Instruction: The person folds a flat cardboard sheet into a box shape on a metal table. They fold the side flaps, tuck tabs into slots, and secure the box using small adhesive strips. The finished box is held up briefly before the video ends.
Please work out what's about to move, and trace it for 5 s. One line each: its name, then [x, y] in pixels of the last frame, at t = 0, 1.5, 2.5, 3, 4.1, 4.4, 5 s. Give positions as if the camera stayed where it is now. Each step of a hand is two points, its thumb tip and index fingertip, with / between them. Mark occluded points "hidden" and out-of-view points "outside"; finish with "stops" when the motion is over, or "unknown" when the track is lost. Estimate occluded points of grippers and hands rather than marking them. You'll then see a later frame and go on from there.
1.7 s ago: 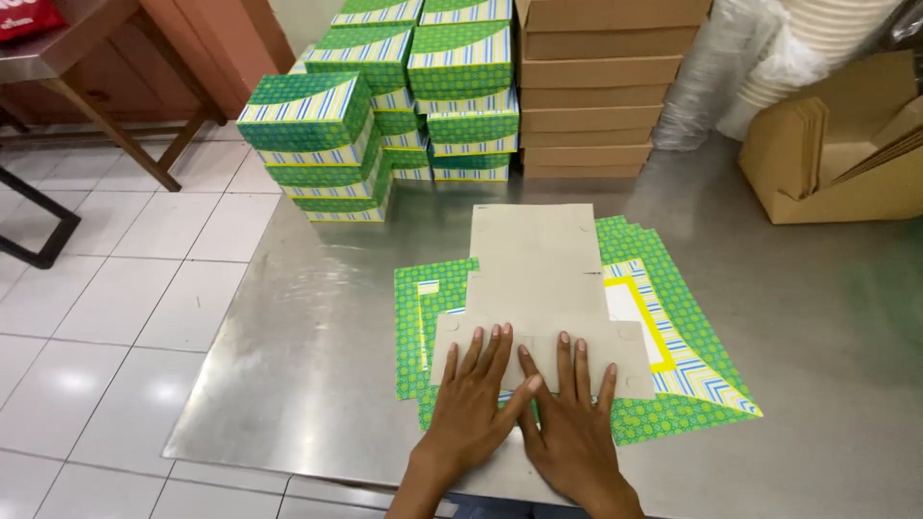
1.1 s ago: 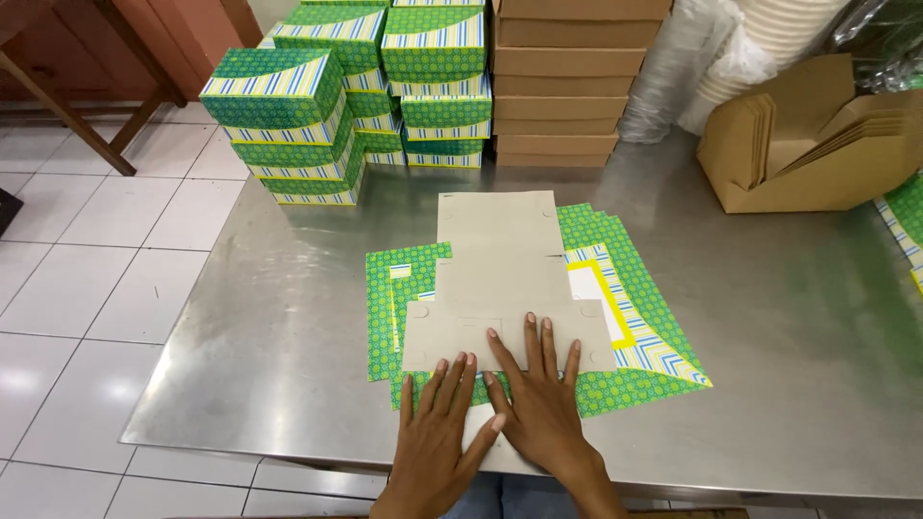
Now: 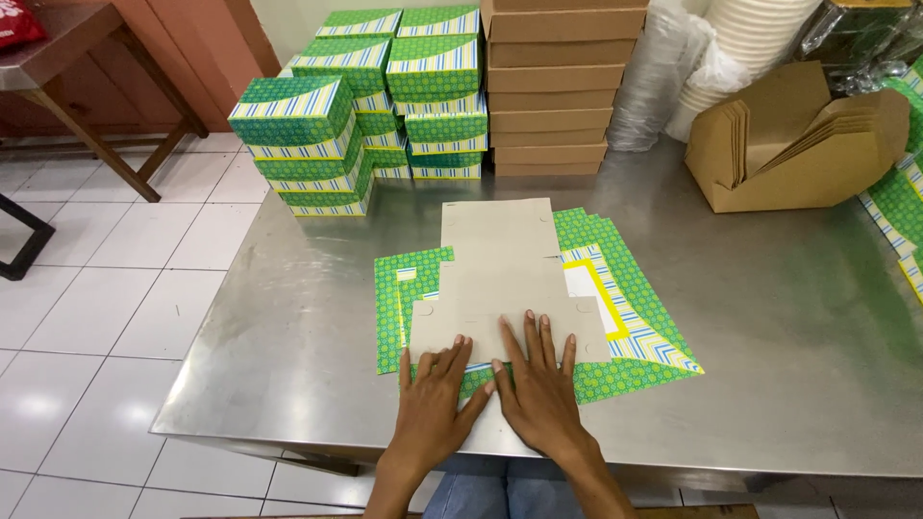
green patterned cardboard box blank with grey inside: [505, 288] [504, 318] [531, 279] [515, 241] [532, 336] [542, 306] [545, 285]
left hand: [491, 385]/[470, 341] [485, 421]/[508, 401] [509, 397]/[436, 321] [508, 399]/[474, 314] [360, 305]/[377, 263] [517, 348]/[517, 288] [555, 321]/[547, 260]
right hand: [497, 365]/[501, 319] [612, 326]/[598, 305] [582, 309]/[582, 280] [577, 274]/[588, 279] [641, 326]/[625, 305] [639, 280]/[636, 257] [644, 213]/[613, 234]

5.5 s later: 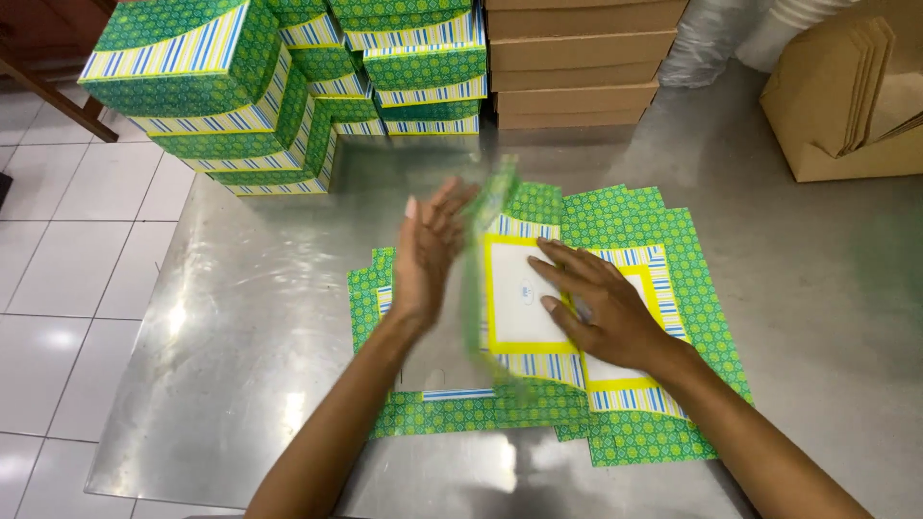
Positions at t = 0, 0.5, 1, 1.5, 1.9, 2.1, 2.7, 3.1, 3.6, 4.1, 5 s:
green patterned cardboard box blank with grey inside: [505, 300] [501, 312] stops
left hand: [407, 198]/[458, 176] [519, 298]/[518, 259] [544, 325]/[542, 257] stops
right hand: [548, 304]/[525, 267] [544, 303]/[536, 254] [570, 281]/[564, 257] [575, 297]/[572, 249] [564, 346]/[570, 243] [562, 354]/[566, 242] [573, 273]/[582, 225] [570, 254]/[577, 223] [570, 315]/[575, 232] [564, 320]/[580, 226] [576, 262]/[582, 231]

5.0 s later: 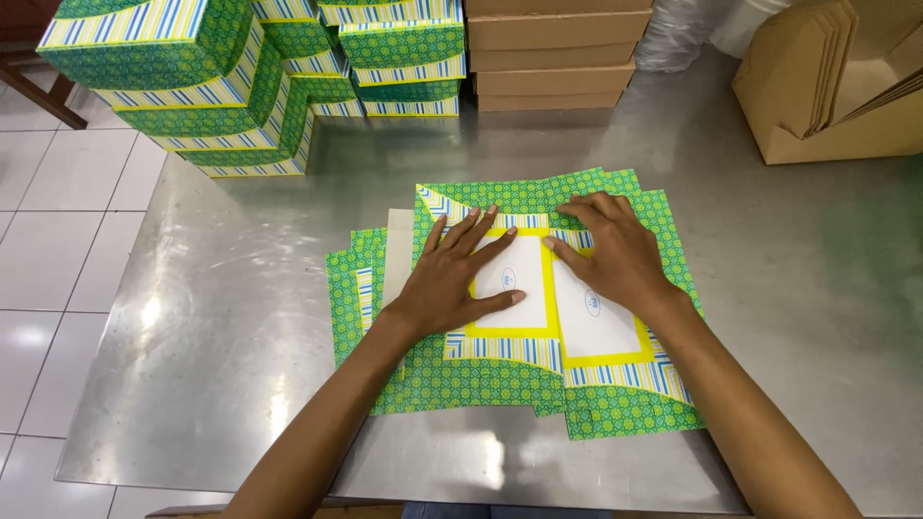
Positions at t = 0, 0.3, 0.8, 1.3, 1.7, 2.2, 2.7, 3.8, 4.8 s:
green patterned cardboard box blank with grey inside: [479, 297] [480, 297] [480, 296] [478, 296] [477, 298] [477, 296] [478, 294] [551, 296] [548, 300]
left hand: [523, 298]/[519, 233] [523, 297]/[518, 233] [520, 298]/[518, 234] [400, 210]/[394, 204] [421, 227]/[420, 220] [440, 237]/[413, 208] [435, 217]/[421, 182] [586, 374]/[593, 310] [520, 312]/[541, 284]
right hand: [554, 242]/[559, 212] [558, 277]/[554, 218] [547, 323]/[549, 219] [531, 286]/[540, 220] [533, 286]/[539, 221] [533, 286]/[538, 219] [533, 285]/[540, 220] [590, 224]/[572, 227] [575, 271]/[562, 236]

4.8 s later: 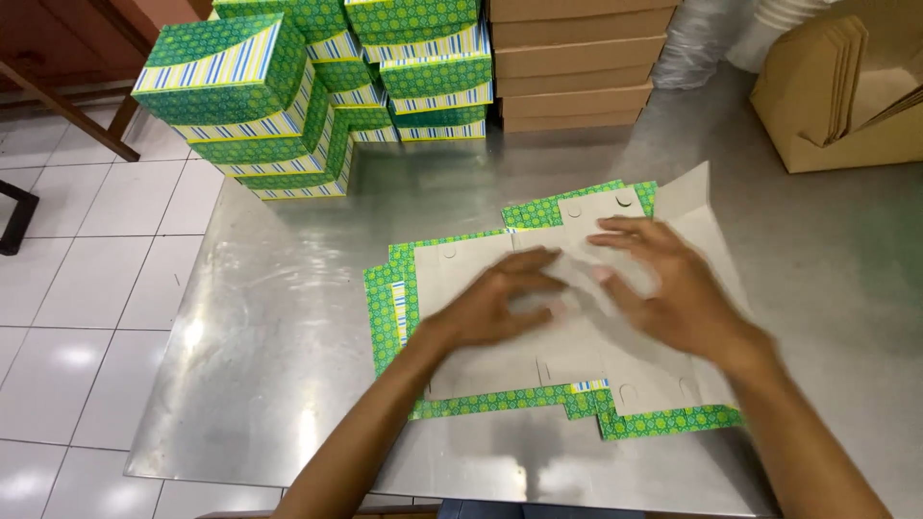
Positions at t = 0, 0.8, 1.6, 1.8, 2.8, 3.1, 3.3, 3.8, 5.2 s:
green patterned cardboard box blank with grey inside: [574, 303] [583, 299] [587, 295] [609, 293] [638, 290] stops
left hand: [548, 315]/[567, 288] [459, 285]/[430, 252] [464, 234]/[446, 227] [449, 193]/[473, 214] [539, 257]/[549, 260] [544, 265]/[551, 263] [518, 247]/[524, 241] [528, 277]/[529, 225] [544, 330]/[530, 217]
right hand: [600, 274]/[587, 242] [533, 316]/[524, 268] [529, 301]/[529, 255] [537, 292]/[534, 255] [642, 212]/[646, 182] [555, 279]/[561, 226] [550, 289]/[551, 243] stops

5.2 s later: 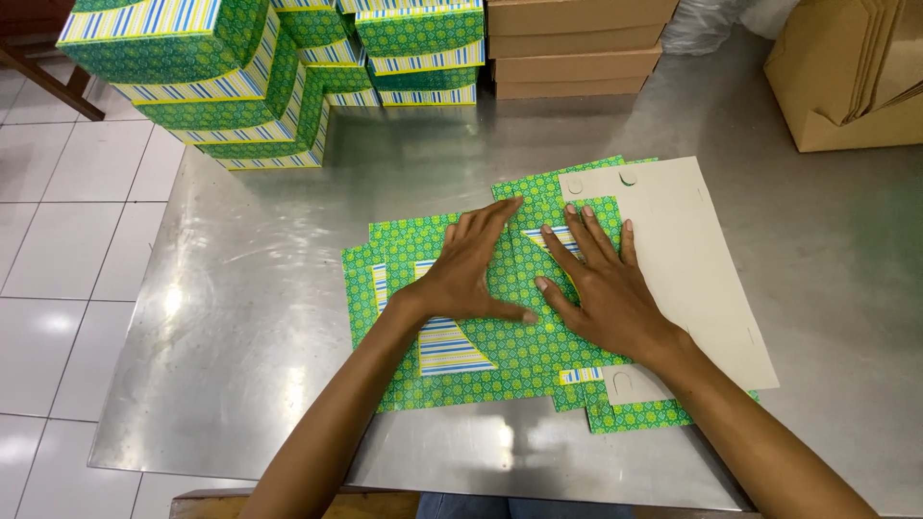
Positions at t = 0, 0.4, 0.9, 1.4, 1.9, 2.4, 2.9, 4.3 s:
left hand: [535, 322]/[523, 200] [513, 224]/[509, 190] [514, 260]/[516, 199] [533, 310]/[525, 202] [531, 306]/[530, 211] [529, 300]/[528, 210] [511, 240]/[524, 208] [501, 240]/[516, 193]
right hand: [538, 284]/[541, 233] [540, 282]/[541, 234] [539, 281]/[542, 234] [540, 285]/[542, 240] [539, 278]/[541, 236] [539, 275]/[541, 233] [538, 275]/[540, 232] [543, 312]/[547, 289]

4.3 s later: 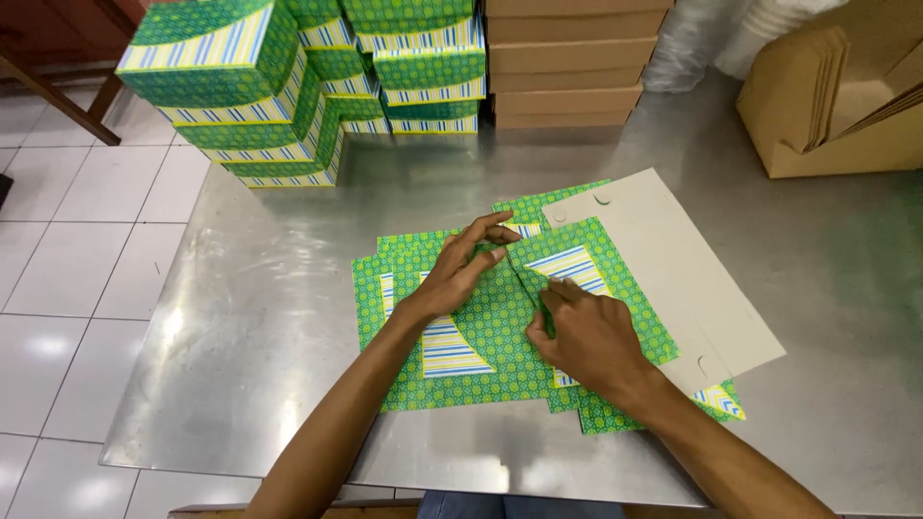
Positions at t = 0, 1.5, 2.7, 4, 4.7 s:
green patterned cardboard box blank with grey inside: [635, 288] [482, 284] [479, 291] [435, 320] [457, 325]
left hand: [501, 250]/[514, 209] [478, 233]/[466, 187] [553, 358]/[536, 248] [536, 281]/[534, 218] [512, 263]/[484, 255]
right hand: [539, 317]/[542, 297] [582, 271]/[572, 265] [537, 270]/[553, 225] [540, 296]/[529, 242] [562, 288]/[570, 300]

